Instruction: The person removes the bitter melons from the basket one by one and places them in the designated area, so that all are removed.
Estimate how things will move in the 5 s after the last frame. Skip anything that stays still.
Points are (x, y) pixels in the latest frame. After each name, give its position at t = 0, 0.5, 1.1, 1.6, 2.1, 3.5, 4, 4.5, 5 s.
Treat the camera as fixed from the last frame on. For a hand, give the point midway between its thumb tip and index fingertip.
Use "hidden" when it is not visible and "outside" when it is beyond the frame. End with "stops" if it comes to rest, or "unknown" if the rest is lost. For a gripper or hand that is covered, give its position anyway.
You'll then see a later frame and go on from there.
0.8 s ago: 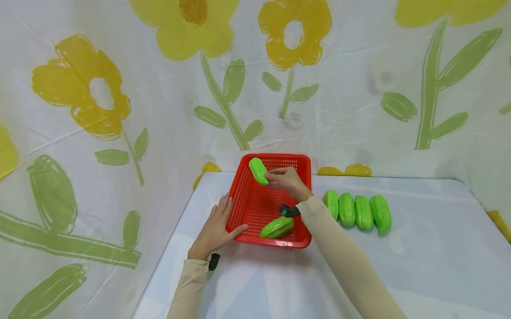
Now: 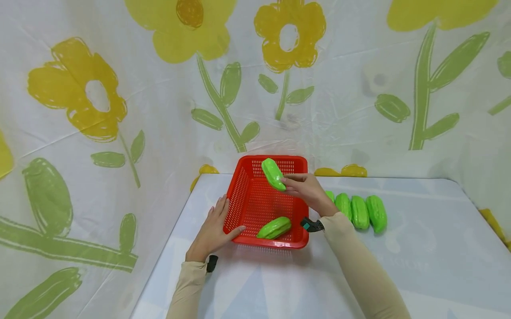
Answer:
green bitter melon: (274, 175) (287, 178) (308, 180) (330, 183) (354, 184) hidden (396, 203) (396, 208) (395, 212)
right hand: (280, 178) (294, 183) (317, 186) (340, 188) (362, 192) unknown

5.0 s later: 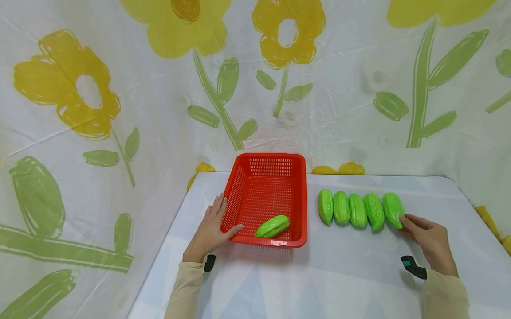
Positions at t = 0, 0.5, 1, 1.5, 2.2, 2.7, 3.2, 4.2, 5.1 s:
right hand: (403, 218) (404, 220) (405, 221) (403, 221) (401, 220) (412, 218) (410, 209) (384, 190) (325, 173)

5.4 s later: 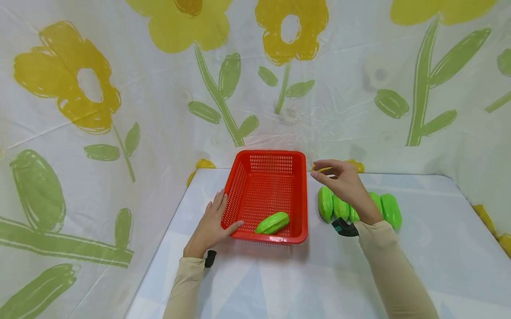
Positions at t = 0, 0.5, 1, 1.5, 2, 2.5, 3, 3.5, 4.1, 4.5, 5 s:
green bitter melon: (273, 223) (273, 223) (273, 223) (273, 223) (273, 223) (272, 225) (271, 224) (266, 216) (266, 203) (268, 198) (274, 192)
right hand: (311, 170) (291, 176) (272, 185) (261, 198) (261, 210) (266, 221) (267, 224) (263, 216) (263, 200) (267, 195) (273, 187)

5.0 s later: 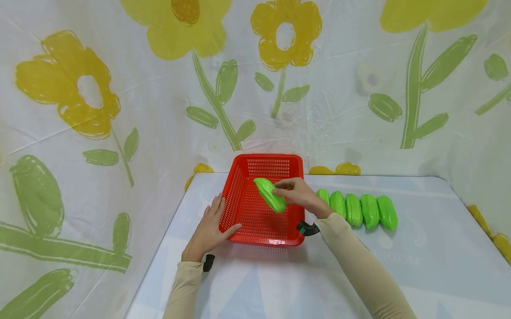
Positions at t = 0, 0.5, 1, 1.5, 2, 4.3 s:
green bitter melon: (271, 195) (279, 191) (291, 184) (304, 180) (329, 175) (405, 190)
right hand: (271, 190) (281, 185) (294, 180) (309, 176) (335, 172) (411, 188)

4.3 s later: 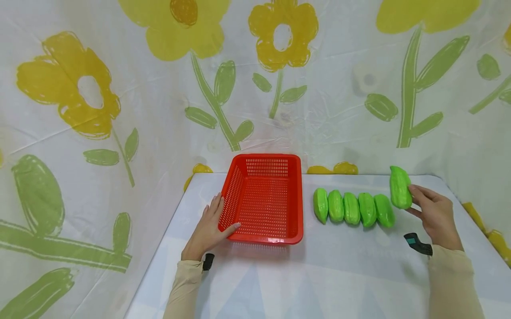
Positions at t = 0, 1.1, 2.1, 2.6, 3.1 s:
green bitter melon: (401, 188) (403, 206) (401, 211) stops
right hand: (407, 186) (416, 203) (414, 209) stops

